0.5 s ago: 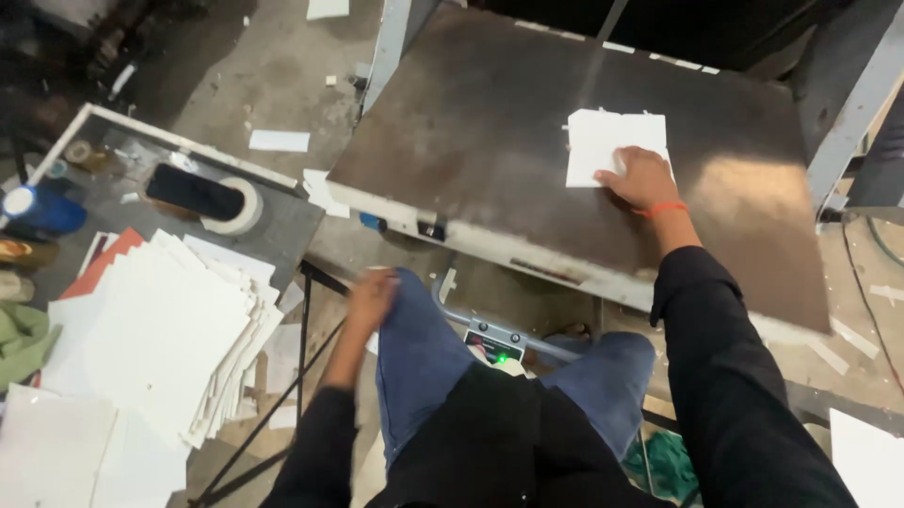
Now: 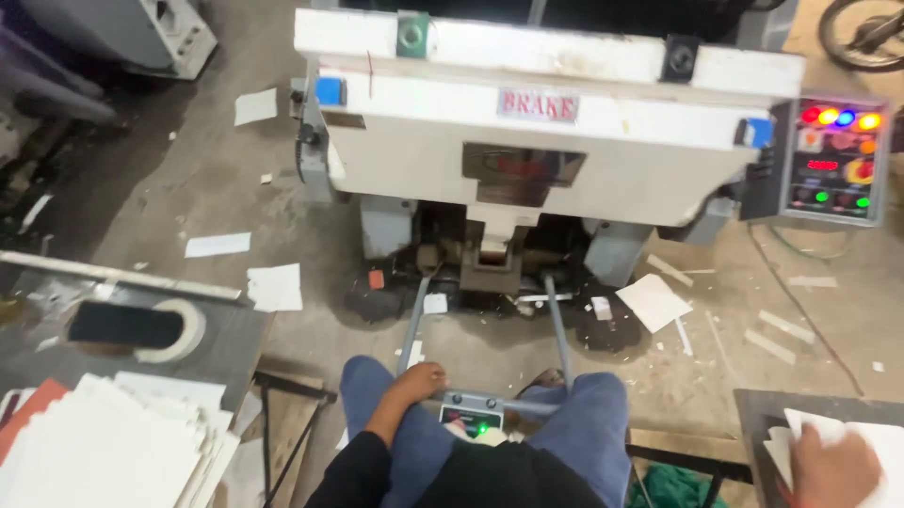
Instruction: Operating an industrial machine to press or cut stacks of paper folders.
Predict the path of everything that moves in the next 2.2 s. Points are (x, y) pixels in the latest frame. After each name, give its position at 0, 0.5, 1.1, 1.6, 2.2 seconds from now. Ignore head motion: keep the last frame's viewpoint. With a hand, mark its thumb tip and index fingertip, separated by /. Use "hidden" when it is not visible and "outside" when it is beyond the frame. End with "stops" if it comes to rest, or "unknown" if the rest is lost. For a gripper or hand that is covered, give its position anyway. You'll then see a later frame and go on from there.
white paper folder sheet: hidden hidden hidden (542, 200) (180, 388)
white paper folder sheet: (859, 454) (848, 465) (861, 445) (672, 238) (530, 219)
left hand: (448, 382)/(444, 377) (447, 388)/(442, 384) (447, 376)/(453, 375) (552, 262)/(539, 237) (165, 463)/(176, 438)
right hand: (793, 423)/(819, 437) (823, 487)/(834, 479) (813, 476)/(822, 472) (685, 308)/(680, 276) (555, 254)/(537, 246)

